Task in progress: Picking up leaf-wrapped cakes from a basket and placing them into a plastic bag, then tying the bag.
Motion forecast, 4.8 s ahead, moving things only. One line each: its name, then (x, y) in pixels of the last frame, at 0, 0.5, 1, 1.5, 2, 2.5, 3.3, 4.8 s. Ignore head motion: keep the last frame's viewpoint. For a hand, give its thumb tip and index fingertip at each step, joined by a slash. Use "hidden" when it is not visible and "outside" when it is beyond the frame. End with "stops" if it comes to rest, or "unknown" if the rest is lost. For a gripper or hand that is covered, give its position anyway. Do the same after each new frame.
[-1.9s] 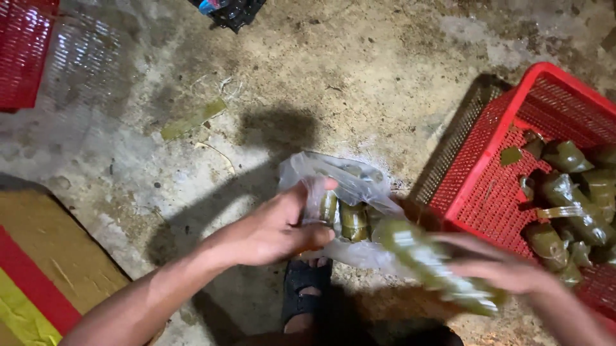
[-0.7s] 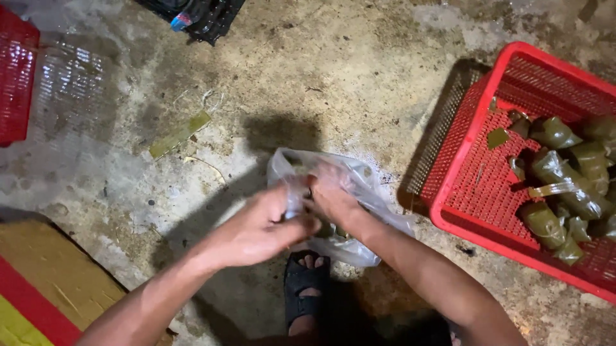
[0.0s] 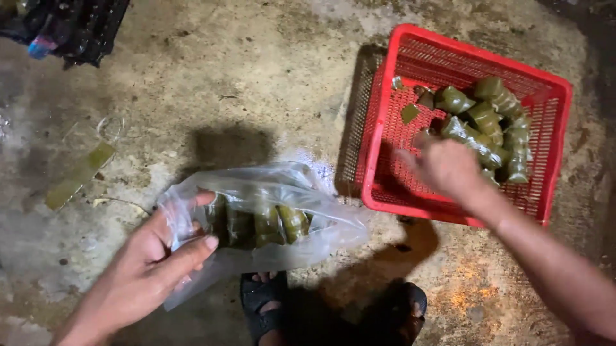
translucent plastic bag: (260, 223) (254, 218) (243, 226) (235, 221) (233, 208) (253, 214) (228, 211) (254, 213)
leaf-wrapped cake: (438, 176) (446, 169) (362, 197) (244, 226) (236, 217) (236, 217) hidden hidden
leaf-wrapped cake: (472, 142) (472, 142) (472, 142) (472, 142) (472, 142) (465, 136) (282, 232) (223, 211)
left hand: (207, 249)/(215, 197) (209, 246)/(213, 198) (202, 257)/(188, 182) (198, 276)/(199, 196) (187, 249)/(187, 188) (197, 252)/(189, 183) (197, 250)/(200, 185) (201, 257)/(198, 197)
right hand: (400, 163)/(421, 172) (441, 181)/(457, 164) (368, 188)/(353, 174) (200, 215)/(218, 178) (278, 234)/(259, 218) (446, 144)/(472, 122) (253, 211)/(245, 203) (460, 162)/(486, 149)

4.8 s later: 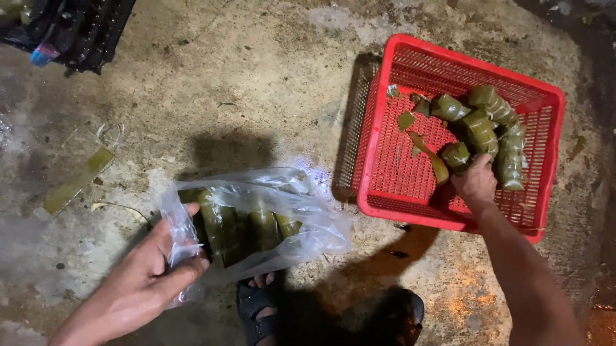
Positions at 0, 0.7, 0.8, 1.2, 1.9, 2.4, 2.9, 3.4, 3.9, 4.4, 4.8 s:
translucent plastic bag: (252, 226) (255, 219) (255, 219) (228, 223) (235, 216) (246, 218) (247, 215) (240, 208) (225, 215) (232, 214) (256, 211)
leaf-wrapped cake: (459, 161) (455, 161) (455, 161) (421, 148) (241, 210) (247, 211) stops
leaf-wrapped cake: (512, 157) (512, 157) (512, 157) (512, 157) (512, 157) (512, 157) (505, 147) (469, 156) (294, 227) (265, 207) (271, 207)
left hand: (198, 271)/(197, 209) (203, 266)/(205, 205) (204, 264)/(205, 204) (194, 259)/(185, 234) (198, 264)/(204, 227) (181, 257)/(180, 197) (183, 260)/(177, 201) (186, 248)/(184, 191) (188, 255)/(195, 187) (184, 252)/(193, 207) (181, 248)/(162, 250)
right hand: (456, 175)/(481, 163) (438, 155)/(473, 156) (436, 156)/(468, 157) (417, 147)/(407, 143) (238, 233)/(244, 184) (395, 141)/(407, 139) (463, 145)/(500, 132) (455, 135)/(461, 123) (288, 224)/(290, 206) (271, 234)/(292, 196) (369, 220)/(381, 205)

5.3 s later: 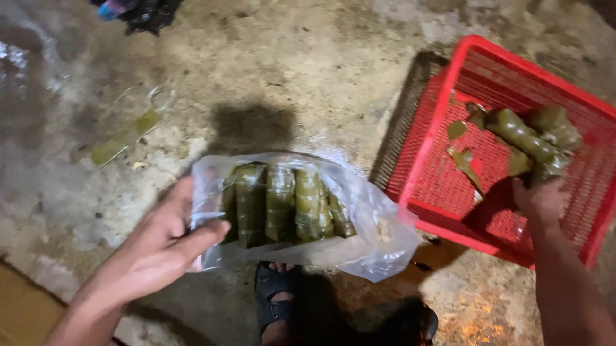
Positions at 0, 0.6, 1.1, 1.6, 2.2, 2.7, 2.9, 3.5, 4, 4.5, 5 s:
translucent plastic bag: (300, 211) (303, 214) (282, 225) (278, 220) (266, 216) (279, 214) (272, 214) (291, 199) (281, 210) (291, 214) (296, 209)
leaf-wrapped cake: (548, 173) (521, 191) (332, 249) (308, 219) (285, 236) (285, 236) hidden hidden hidden hidden hidden
left hand: (218, 232)/(226, 182) (230, 231)/(234, 195) (230, 231)/(221, 206) (224, 232)/(222, 194) (187, 238)/(198, 238) (227, 232)/(234, 233) (316, 279)/(320, 258) (299, 237)/(285, 234) (291, 229)/(283, 236) (309, 216)/(278, 215) (274, 227)/(272, 230)
right hand: (516, 181)/(563, 182) (526, 177)/(523, 167) (351, 232)/(344, 203) (327, 239)/(343, 188) (341, 254)/(359, 224) (296, 282)/(305, 244) (278, 338)/(257, 256) (301, 235)/(299, 223) (339, 200)/(345, 223) (292, 257)/(283, 240) (296, 204)/(296, 224)

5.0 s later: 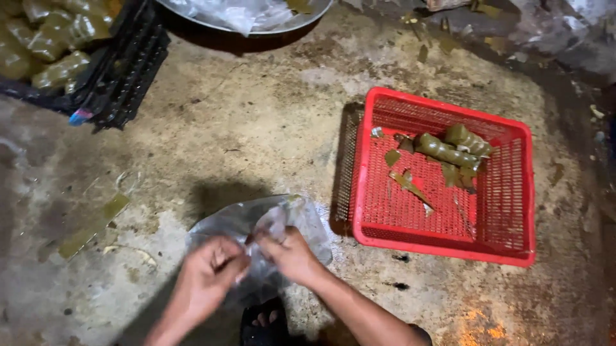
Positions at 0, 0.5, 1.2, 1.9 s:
left hand: (243, 262)/(242, 265) (253, 250)/(253, 221) (240, 266)/(241, 259) (247, 223)/(263, 242)
right hand: (260, 238)/(263, 256) (265, 265)/(262, 266) (267, 283)/(279, 273) (290, 251)/(293, 277)

